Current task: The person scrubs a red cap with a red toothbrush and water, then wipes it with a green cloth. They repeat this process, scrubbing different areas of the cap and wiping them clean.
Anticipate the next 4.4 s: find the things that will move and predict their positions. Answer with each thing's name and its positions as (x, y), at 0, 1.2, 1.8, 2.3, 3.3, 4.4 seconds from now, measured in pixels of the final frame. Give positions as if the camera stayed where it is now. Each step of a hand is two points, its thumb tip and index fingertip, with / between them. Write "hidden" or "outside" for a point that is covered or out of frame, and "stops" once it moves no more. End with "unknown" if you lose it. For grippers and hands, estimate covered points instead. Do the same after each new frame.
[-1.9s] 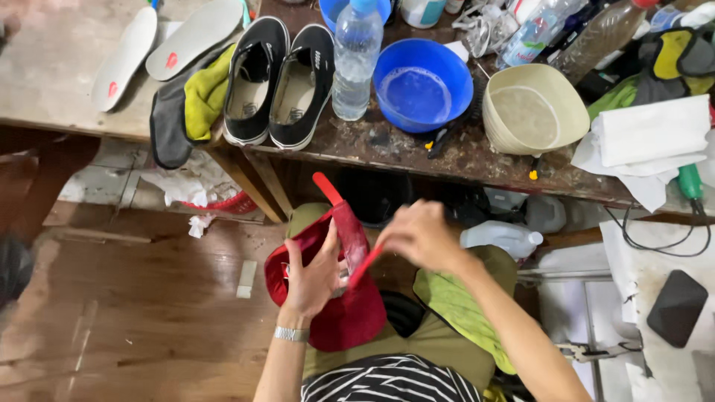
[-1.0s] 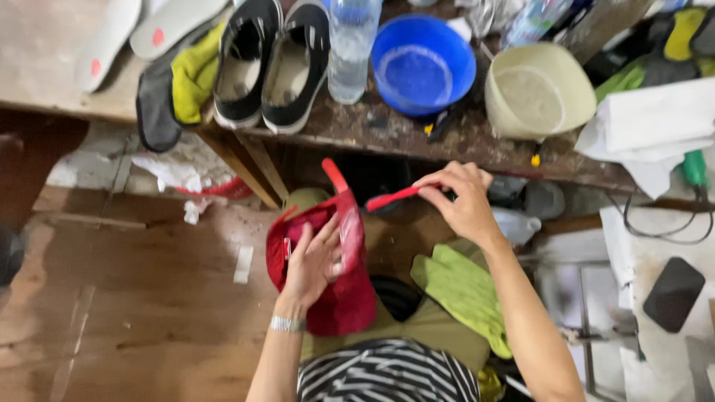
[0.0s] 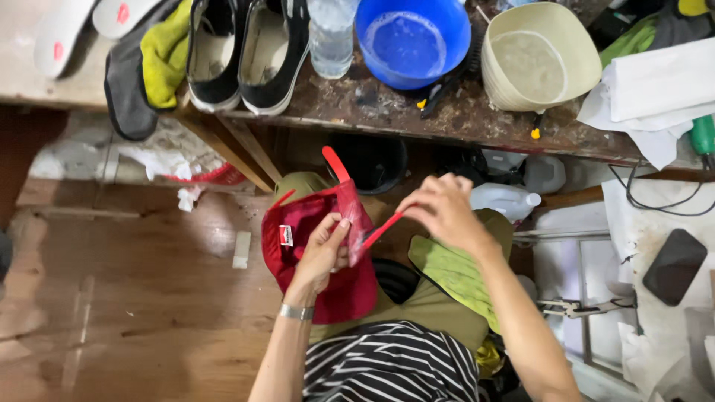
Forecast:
red baseball cap: (320, 252) (336, 254) (335, 263) (334, 259) (329, 256) (339, 246)
red toothbrush: (385, 228) (379, 232) (422, 168) (402, 205) (401, 208) (560, 128)
left hand: (348, 223)/(351, 224) (319, 216)/(353, 208) (312, 224)/(354, 207) (371, 245)/(359, 208) (332, 217)/(340, 196) (291, 226)/(341, 196)
right hand: (397, 221)/(398, 218) (400, 210)/(401, 208) (430, 175)/(431, 173) (424, 193)/(425, 191) (414, 206)/(413, 201) (577, 150)/(576, 144)

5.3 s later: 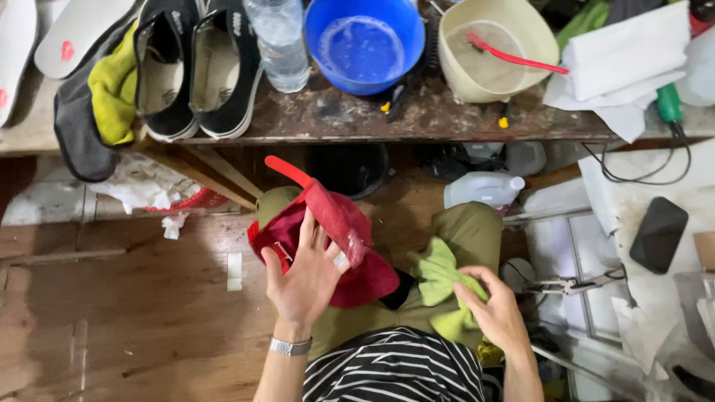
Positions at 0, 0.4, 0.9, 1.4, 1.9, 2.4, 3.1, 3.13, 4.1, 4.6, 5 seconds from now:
red baseball cap: (324, 243) (350, 217) (387, 217) (374, 218) (356, 222) (333, 244) (331, 230) (329, 235) (298, 284) (272, 267) (270, 265)
green and grey cloth: (447, 288) (394, 245) (410, 254) (416, 263) (468, 273) (424, 235) (397, 261) (388, 262) (374, 276) (355, 265) (336, 298)
left hand: (264, 249)/(318, 201) (291, 284)/(342, 208) (285, 297)/(366, 218) (291, 336)/(360, 219) (295, 349)/(349, 225) (335, 360)/(360, 243) (283, 351)/(329, 232) (284, 359)/(333, 229) (356, 248)/(348, 230) (281, 220)/(295, 213) (252, 226)/(285, 201)
right hand: (457, 288)/(459, 278) (375, 280)/(380, 249) (383, 295)/(375, 285) (413, 311)/(430, 249) (432, 287)/(439, 242) (434, 259)/(426, 233) (387, 289)/(401, 240) (371, 287)/(376, 249) (367, 254)/(361, 216) (365, 246)/(355, 227) (336, 277)/(328, 275)

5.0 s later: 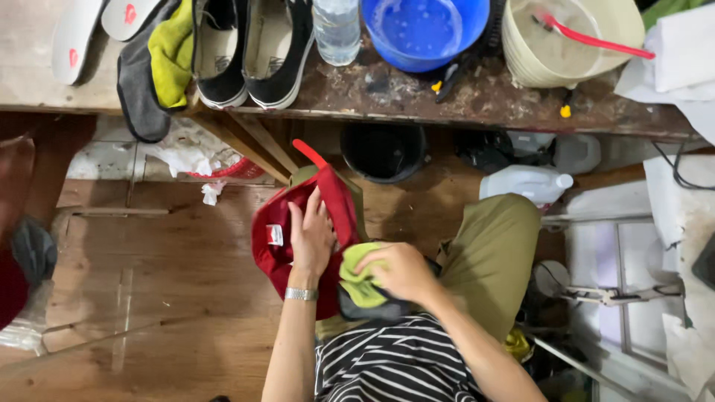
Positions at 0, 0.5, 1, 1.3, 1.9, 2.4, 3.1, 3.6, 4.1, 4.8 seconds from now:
red baseball cap: (304, 240) (311, 234) (314, 232) (317, 230) (321, 234) (330, 230) (328, 230) (335, 232) (338, 228) (448, 226)
green and grey cloth: (366, 279) (398, 238) (367, 291) (360, 304) (361, 211) (386, 225) (417, 260) (497, 280) (505, 283) (505, 283)
left hand: (290, 200)/(323, 178) (273, 197)/(315, 178) (286, 185)/(325, 167) (290, 183)/(324, 167) (300, 202)/(341, 174) (300, 208)/(302, 194) (273, 211)/(279, 214) (281, 227)/(285, 225) (282, 230)/(288, 225) (326, 249)/(322, 244)
right hand: (368, 258)/(360, 255) (398, 228)/(393, 213) (367, 285)/(354, 279) (362, 291)/(344, 287) (380, 216)/(359, 199) (378, 212)/(390, 193) (426, 241)/(422, 214) (526, 266)/(526, 254) (517, 253)/(538, 226) (514, 235)/(499, 219)

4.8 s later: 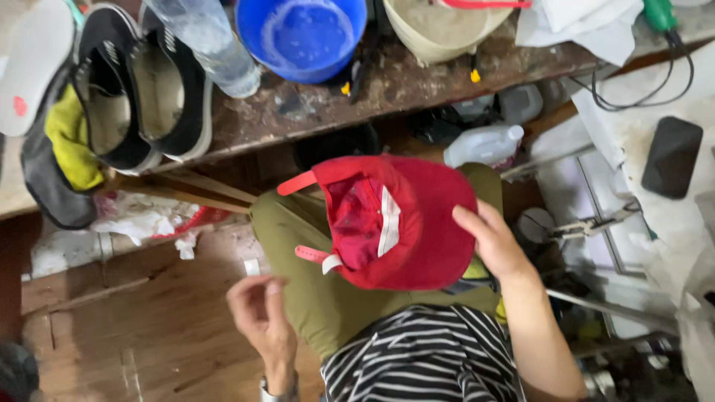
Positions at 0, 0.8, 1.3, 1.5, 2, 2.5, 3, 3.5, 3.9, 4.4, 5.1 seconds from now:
red baseball cap: (393, 221) (378, 227) (320, 261) (318, 267) (320, 254) (312, 259) (264, 268) (268, 272) (283, 264) (283, 267) (278, 268)
red toothbrush: (486, 3) (486, 3) (486, 3) (486, 3) outside outside (308, 6) (357, 117) (339, 254) (340, 278) (343, 290)
left hand: (276, 284)/(270, 281) (386, 293)/(366, 306) (291, 273)/(340, 265) (291, 279)/(345, 264) (301, 266)/(340, 251) (293, 271)/(333, 252) (255, 282)/(276, 252) (258, 275)/(299, 253) (271, 263)/(323, 254) (256, 267)/(319, 253) (250, 264)/(317, 247)
right hand: (454, 211)/(438, 199) (426, 175)/(408, 178) (351, 174)/(349, 164) (387, 186)/(373, 173) (460, 1)/outside outside outside (380, 112)/(369, 111) (346, 245)/(346, 244) (350, 248)/(351, 249) (348, 261)/(352, 258)

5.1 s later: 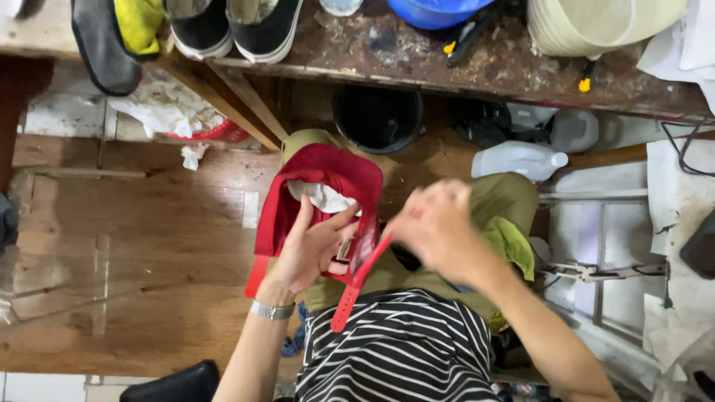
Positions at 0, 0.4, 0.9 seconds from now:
red toothbrush: (375, 254) (388, 241) (375, 253)
left hand: (299, 196)/(359, 203) (293, 189)/(355, 191) (284, 188)/(349, 183)

